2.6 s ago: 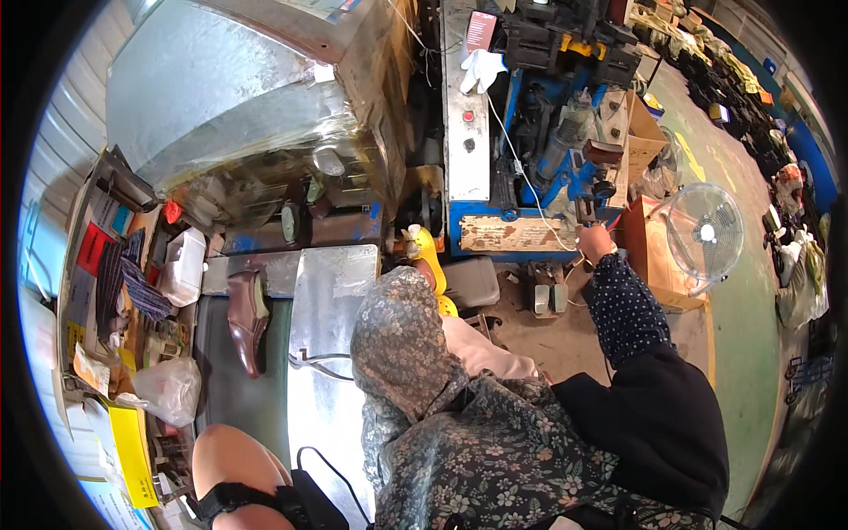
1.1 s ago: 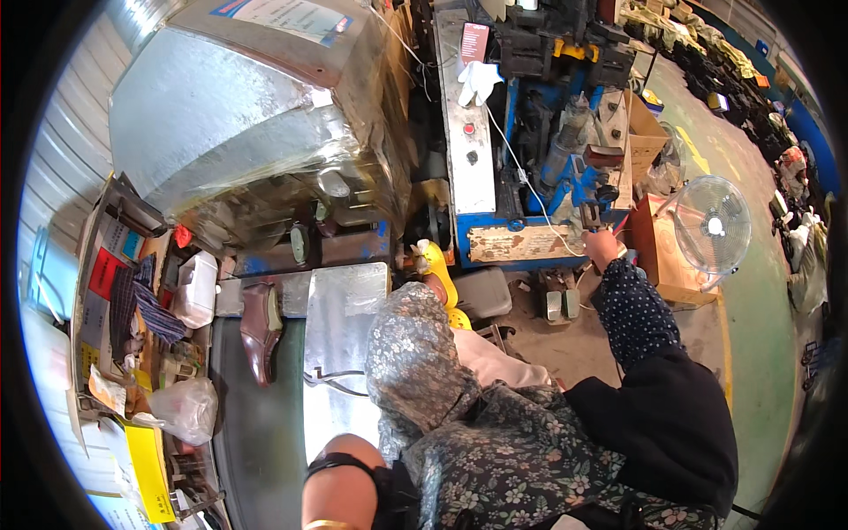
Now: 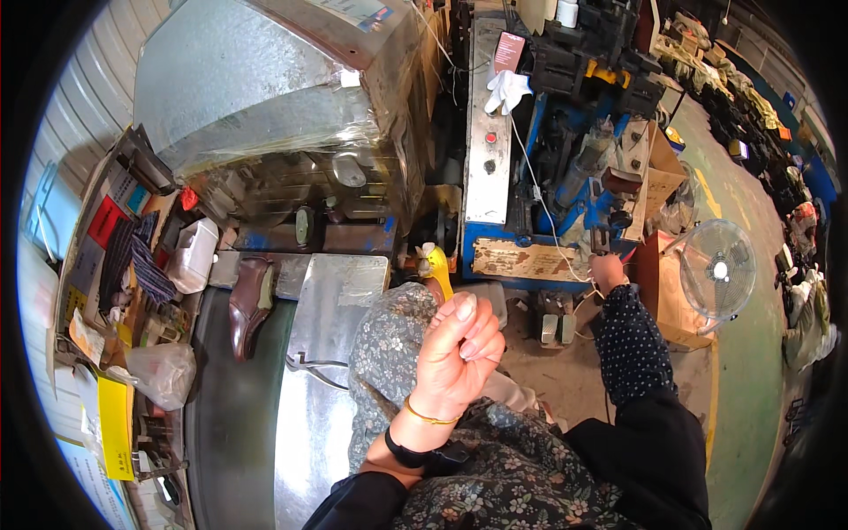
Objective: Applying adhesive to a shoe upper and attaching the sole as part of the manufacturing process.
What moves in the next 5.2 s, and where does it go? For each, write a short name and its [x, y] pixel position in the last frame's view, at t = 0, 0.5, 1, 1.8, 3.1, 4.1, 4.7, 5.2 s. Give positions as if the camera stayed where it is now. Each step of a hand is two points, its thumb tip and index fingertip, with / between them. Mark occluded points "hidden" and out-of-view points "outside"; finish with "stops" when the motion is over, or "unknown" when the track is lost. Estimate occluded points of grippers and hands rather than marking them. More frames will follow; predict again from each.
brown leather shoe on a last with white insole: [250, 302] [250, 302] [250, 302] [250, 302] [257, 307] [413, 407] [389, 366] [403, 395]
left hand: [463, 299]/[460, 321] [455, 304]/[459, 323] [459, 302]/[460, 324] [463, 300]/[492, 290] [265, 347]/[252, 345] [424, 400]/[369, 301] [377, 320]/[361, 280] [387, 349]/[372, 324]
right hand: [592, 257]/[595, 268] [592, 257]/[592, 270] [592, 257]/[593, 268] [595, 256]/[599, 264] [595, 268]/[607, 263] [380, 389]/[392, 327] [410, 336]/[420, 341] [404, 365]/[417, 345]

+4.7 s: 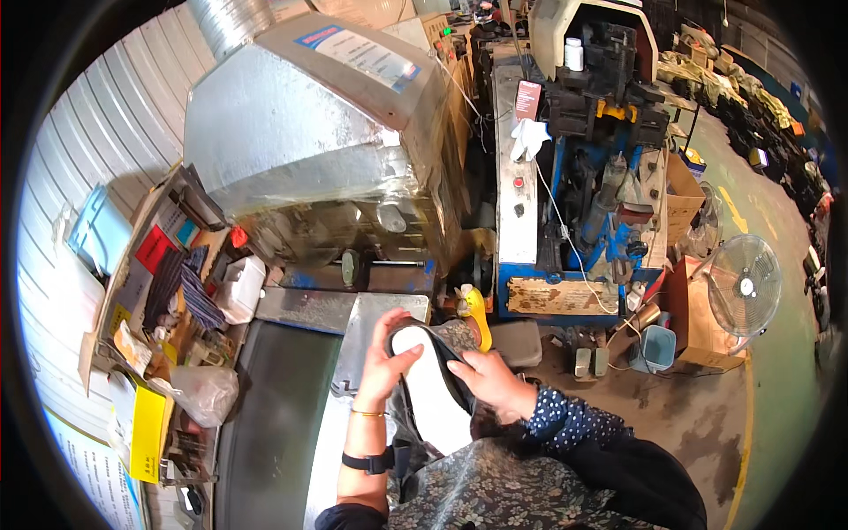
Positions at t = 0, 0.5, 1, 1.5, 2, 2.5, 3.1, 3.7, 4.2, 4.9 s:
brown leather shoe on a last with white insole: [432, 388] [448, 417] [441, 429] [434, 419] [443, 429] [432, 413] [437, 419] [463, 417] [497, 407] [387, 269]
left hand: [422, 351]/[407, 315] [429, 378]/[415, 356] [410, 398]/[412, 396] [417, 426]/[410, 418] [423, 357]/[435, 353] [429, 363]/[439, 350] [430, 365]/[435, 353] [491, 416]/[469, 355] [389, 402]/[391, 393] [293, 523]/[269, 506]
right hand: [451, 365]/[459, 370] [445, 392]/[457, 374] [448, 417]/[458, 383] [444, 415]/[455, 379] [452, 342]/[424, 345] [435, 367]/[419, 364] [436, 363]/[422, 358] [485, 346]/[457, 343] [571, 394]/[575, 361] [435, 311]/[433, 306]

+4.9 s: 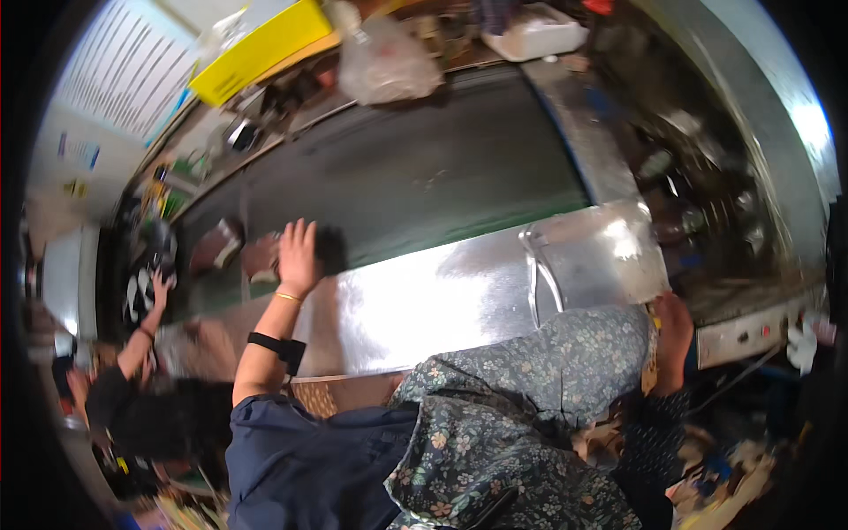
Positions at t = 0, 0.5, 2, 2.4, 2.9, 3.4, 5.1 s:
brown leather shoe on a last with white insole: [264, 257] [371, 263] [622, 438] [598, 433] [604, 424] [589, 427] [603, 442]
left hand: [315, 258]/[314, 225] [353, 266]/[358, 229] [629, 392]/[666, 350] [625, 379]/[642, 348] [617, 356]/[631, 335] [569, 377]/[561, 362] [617, 406]/[648, 352]
right hand: [660, 305]/[662, 296] [632, 398]/[632, 389] [614, 412]/[629, 394] [612, 400]/[603, 384] [596, 415]/[620, 387] [589, 404]/[615, 380] [625, 389]/[650, 356]

